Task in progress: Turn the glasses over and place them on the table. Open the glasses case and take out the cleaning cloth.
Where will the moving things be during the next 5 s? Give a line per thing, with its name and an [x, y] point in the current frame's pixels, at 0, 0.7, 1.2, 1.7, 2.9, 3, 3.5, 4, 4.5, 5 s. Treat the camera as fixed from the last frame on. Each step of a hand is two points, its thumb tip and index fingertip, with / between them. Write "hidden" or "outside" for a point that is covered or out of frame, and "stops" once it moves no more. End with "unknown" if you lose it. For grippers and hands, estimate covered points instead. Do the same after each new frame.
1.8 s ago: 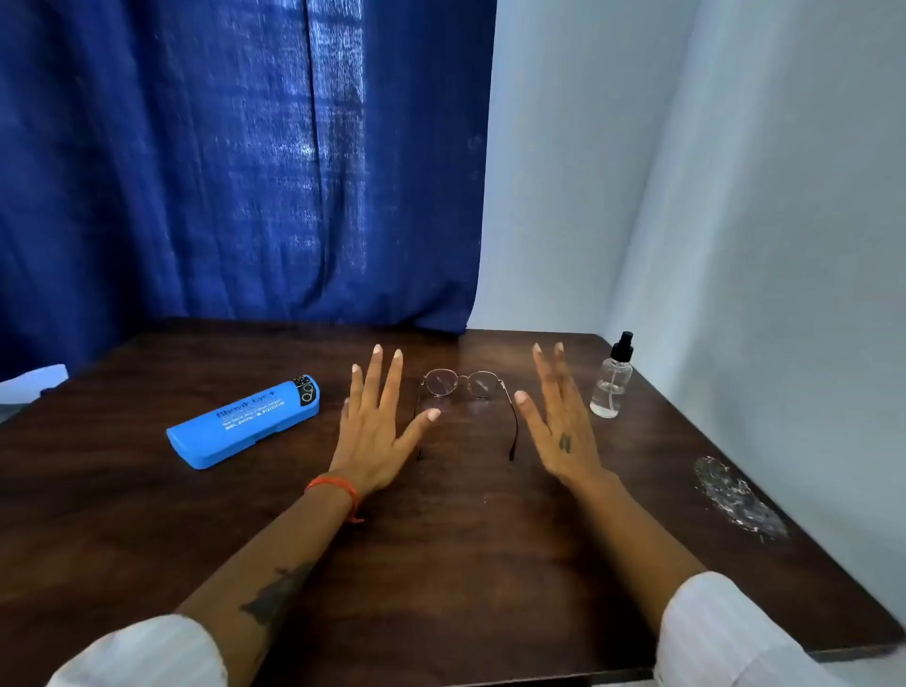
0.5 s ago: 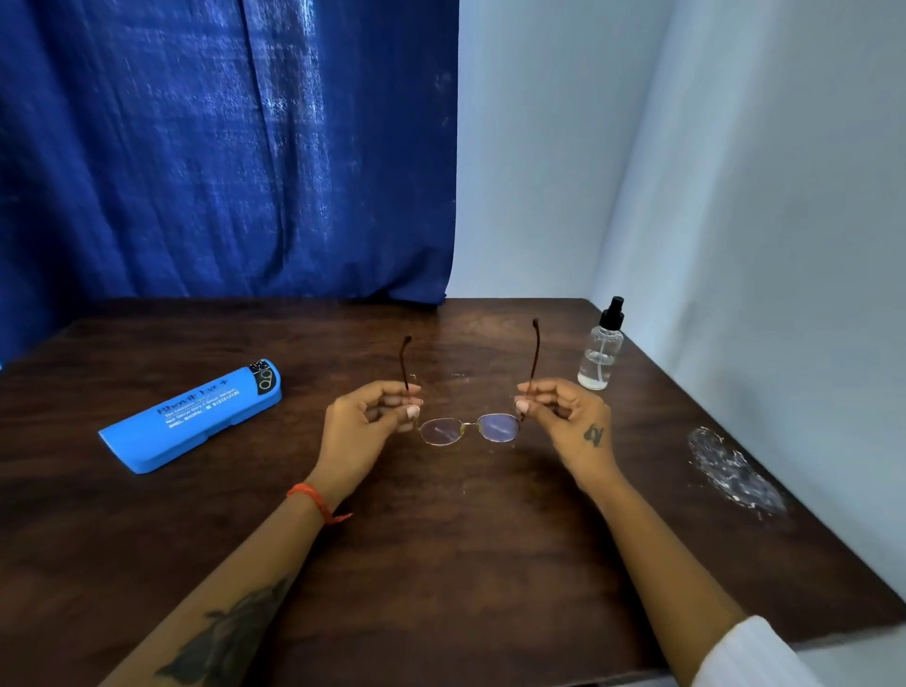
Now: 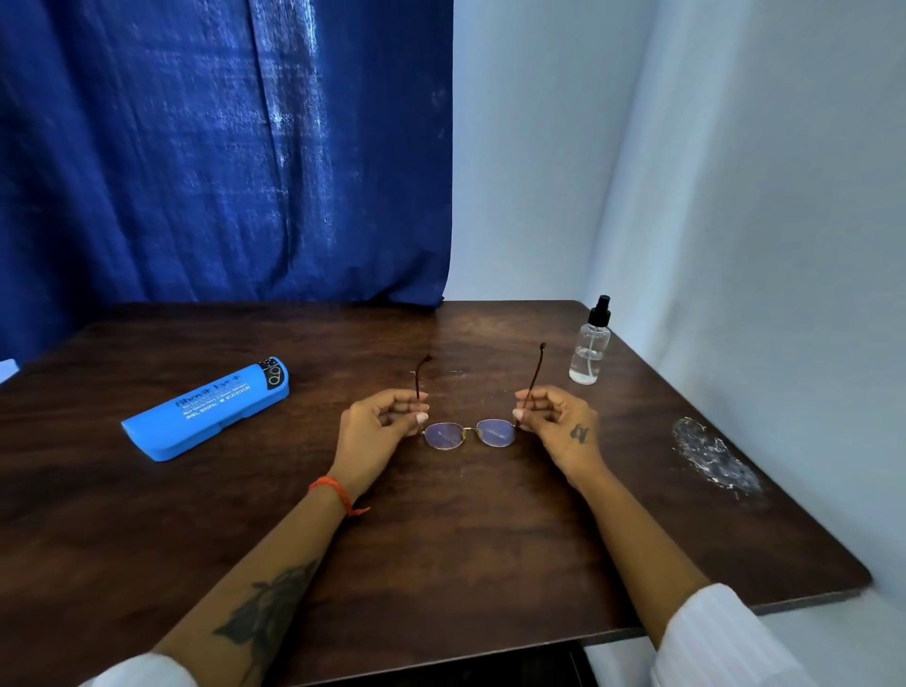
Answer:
blue glasses case: [208, 408] [208, 408] [208, 408] [218, 418] [253, 422] [246, 421] [243, 419] [246, 419] [249, 424] [252, 427]
yellow cleaning cloth: hidden hidden hidden hidden [244, 433] [244, 433] [249, 434] [248, 436] [253, 405] [337, 480]
left hand: [422, 418]/[425, 396] [274, 436]/[246, 380] [215, 442]/[106, 366] [207, 441]/[183, 393] [233, 477]/[198, 377] [231, 475]/[197, 378] [232, 475]/[199, 379] [233, 474]/[200, 380] [231, 471]/[200, 382] [335, 470]/[349, 434]
right hand: [515, 415]/[517, 397] [313, 461]/[331, 395] [216, 433]/[190, 361] [239, 426]/[226, 380] [240, 385]/[243, 383] [239, 388]/[241, 359] [280, 422]/[267, 403] [279, 420]/[276, 415] [285, 388]/[283, 386] [339, 462]/[329, 441]

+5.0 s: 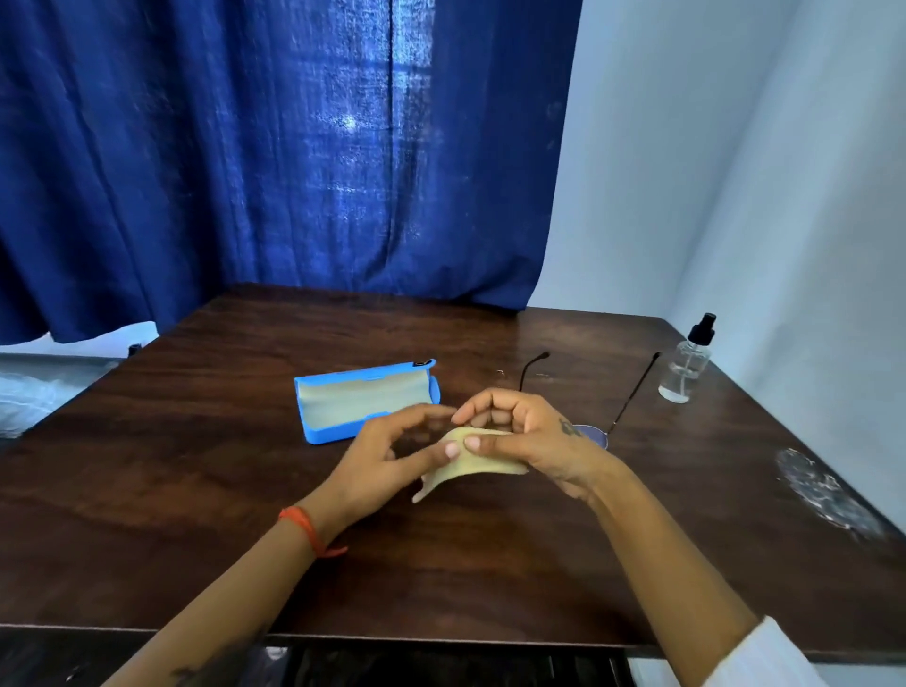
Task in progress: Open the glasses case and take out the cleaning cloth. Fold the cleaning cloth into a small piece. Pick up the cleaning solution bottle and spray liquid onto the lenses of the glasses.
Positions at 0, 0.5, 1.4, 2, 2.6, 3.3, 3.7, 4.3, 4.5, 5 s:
yellow cleaning cloth: [466, 456] [485, 500] [496, 523] [506, 496] [504, 506] [505, 502] stops
clear spray bottle with black cap: [688, 360] [688, 360] [688, 360] [688, 360] [688, 360] [688, 360] [688, 360] [688, 360] [688, 360] [714, 374]
left hand: [462, 448]/[470, 417] [471, 493]/[475, 481] [489, 472]/[501, 454] [495, 470]/[503, 458] [502, 492]/[504, 472] [500, 507]/[509, 478] [566, 518]/[573, 451] [642, 502]/[640, 446] [643, 500]/[639, 443] [641, 490]/[638, 438]
right hand: [460, 442]/[454, 421] [514, 462]/[514, 444] [501, 483]/[495, 473] [520, 466]/[516, 460] [509, 493]/[508, 480] [513, 548]/[495, 502] [588, 530]/[581, 472] [688, 370]/[723, 341] [664, 363]/[724, 336] [682, 371]/[705, 363]

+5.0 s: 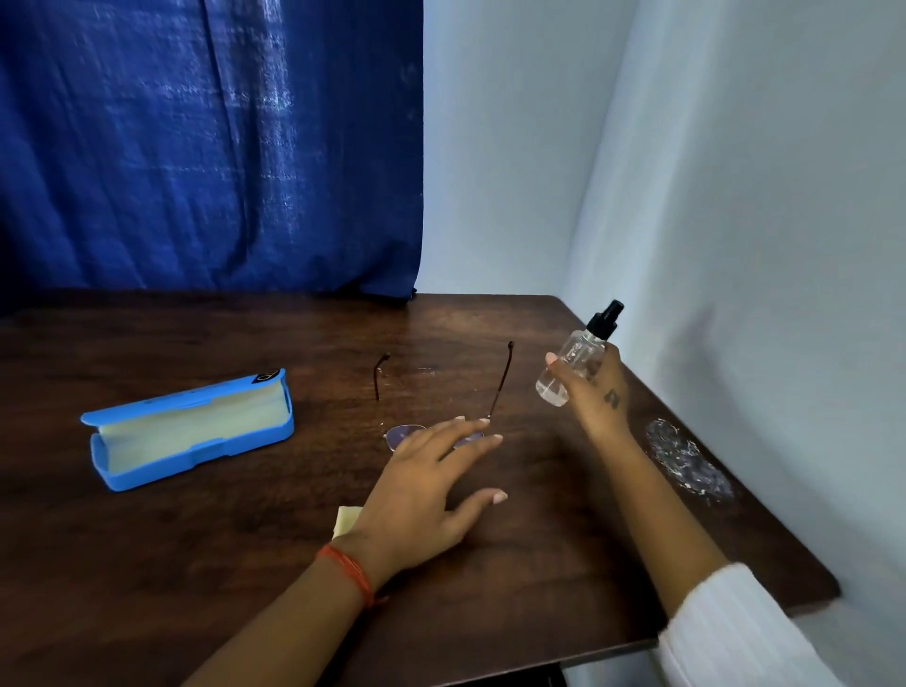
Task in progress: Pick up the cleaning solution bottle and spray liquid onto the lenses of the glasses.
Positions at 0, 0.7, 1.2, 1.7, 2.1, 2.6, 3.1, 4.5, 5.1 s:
metal-framed glasses: [435, 429] [435, 429] [436, 436] [423, 404] [426, 381] [432, 384] [430, 382] [421, 372] [419, 375]
clear spray bottle with black cap: [579, 356] [469, 450] [462, 460] [462, 391] [452, 427] [454, 432] [451, 434] [504, 416] [518, 392]
left hand: [500, 492]/[499, 435] [388, 441]/[366, 375] [394, 438]/[400, 424] [380, 396]/[382, 382] [379, 382]/[377, 371] [383, 384]/[383, 372] [384, 383]/[382, 368] [371, 372]/[370, 363] [372, 374]/[368, 364]
right hand: [550, 355]/[571, 345] [435, 472]/[450, 424] [440, 485]/[432, 433] [432, 387]/[450, 325] [422, 424]/[445, 335] [430, 430]/[432, 350] [427, 429]/[425, 356] [478, 397]/[515, 333] [492, 379]/[536, 331]

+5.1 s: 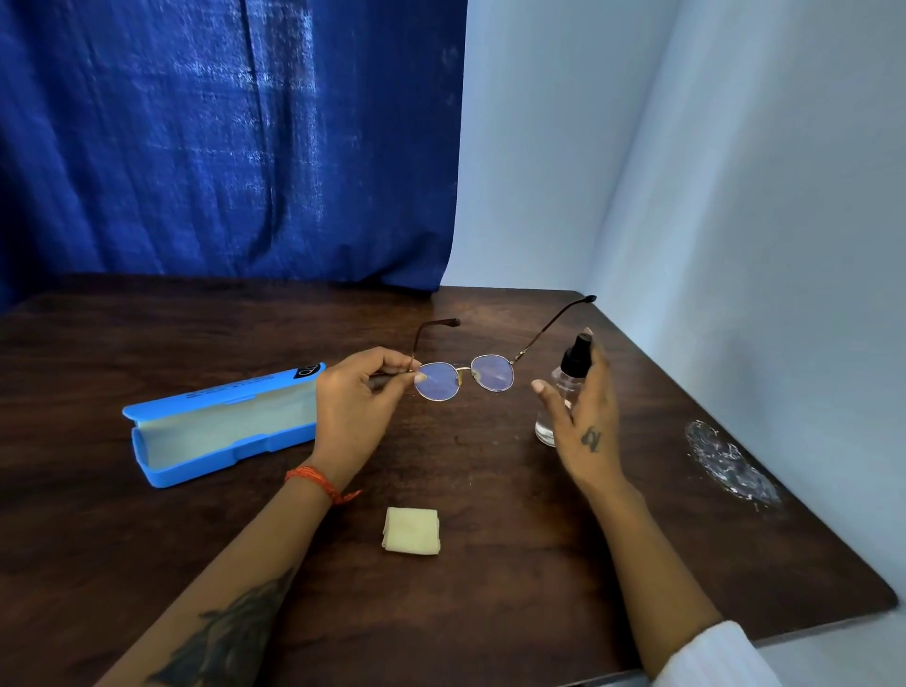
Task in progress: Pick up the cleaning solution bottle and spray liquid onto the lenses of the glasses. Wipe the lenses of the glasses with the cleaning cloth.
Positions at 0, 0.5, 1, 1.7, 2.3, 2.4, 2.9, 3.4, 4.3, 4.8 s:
yellow cleaning cloth: [411, 530] [411, 530] [419, 501] [437, 392] [429, 392] [428, 392] [432, 382] [436, 377] [431, 399] [426, 399]
right hand: [540, 378]/[586, 330] [456, 437]/[464, 387] [403, 501]/[395, 485] [439, 410]/[433, 381] [430, 411]/[429, 379] [432, 409]/[424, 381] [438, 407]/[430, 374] [445, 394]/[438, 370] [442, 410]/[430, 388] [430, 402]/[424, 387]

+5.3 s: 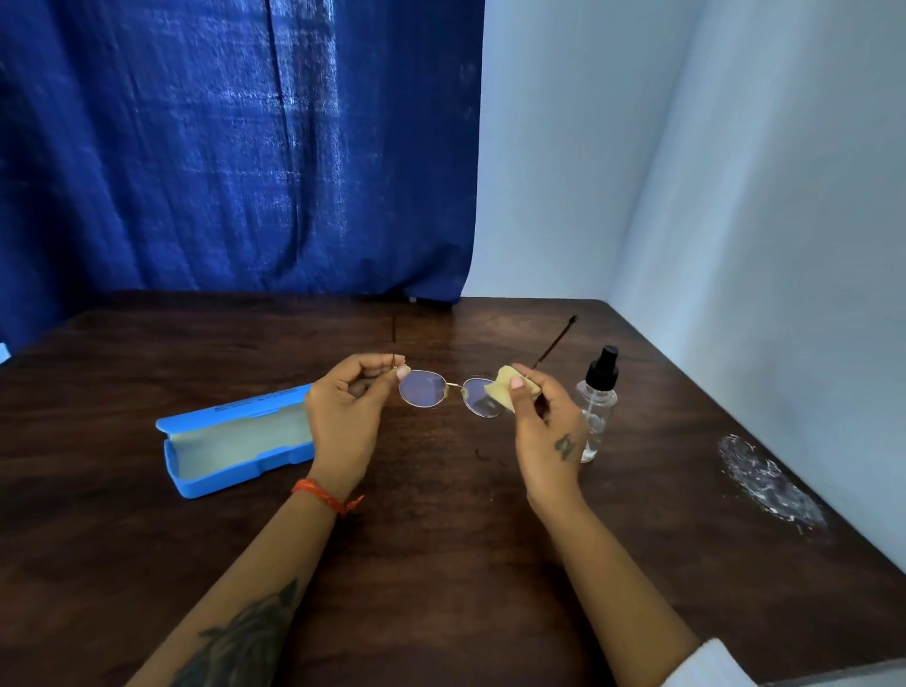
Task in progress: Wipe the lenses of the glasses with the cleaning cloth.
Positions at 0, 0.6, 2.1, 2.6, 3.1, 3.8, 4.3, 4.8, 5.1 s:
metal-framed glasses: [454, 388] [458, 389] [434, 394] stops
yellow cleaning cloth: [510, 388] [512, 387] [475, 408] [473, 407] [475, 406] [474, 396] [475, 405] [472, 411] [463, 398]
left hand: [404, 367]/[399, 353] [446, 402]/[446, 369] [430, 390]/[430, 382] [429, 391]/[427, 380] [431, 387]/[428, 377] stops
right hand: [517, 375]/[516, 360] [523, 373]/[523, 360] [501, 430]/[470, 403] [496, 429]/[469, 405] [496, 430]/[469, 405] [494, 425]/[472, 394] [495, 432]/[470, 404] [493, 433]/[466, 410] [487, 428]/[462, 393]

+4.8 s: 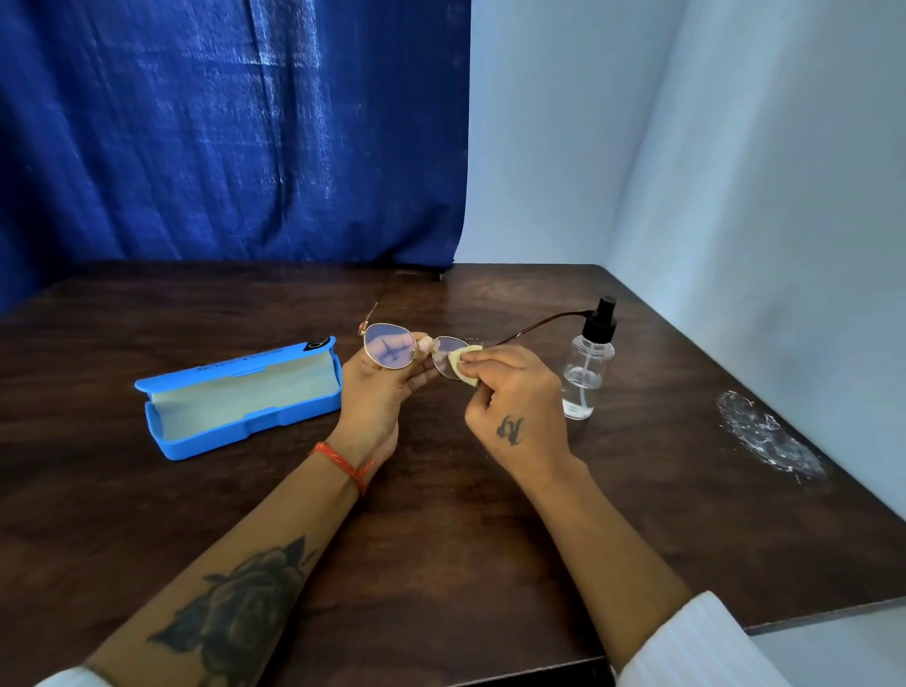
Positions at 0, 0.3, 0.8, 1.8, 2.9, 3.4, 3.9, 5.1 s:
metal-framed glasses: [425, 348] [429, 348] [423, 346] [414, 338] [420, 318] [426, 327] [431, 332] [431, 336]
yellow cleaning cloth: [466, 364] [457, 351] [454, 359] [455, 360] [501, 318] [454, 355] [451, 370] [438, 374]
left hand: [424, 344]/[422, 334] [429, 347]/[424, 336] [420, 342]/[419, 334] [420, 333]/[414, 324] [419, 319]/[418, 320] [426, 329]/[430, 330] [431, 332]/[441, 336] [431, 333]/[441, 344]
right hand: [488, 387]/[460, 363] [482, 382]/[455, 346] [479, 378]/[452, 353] [472, 368]/[448, 354] [501, 327]/[505, 300] [467, 370]/[452, 361] [466, 382]/[448, 381] [451, 383]/[436, 380]

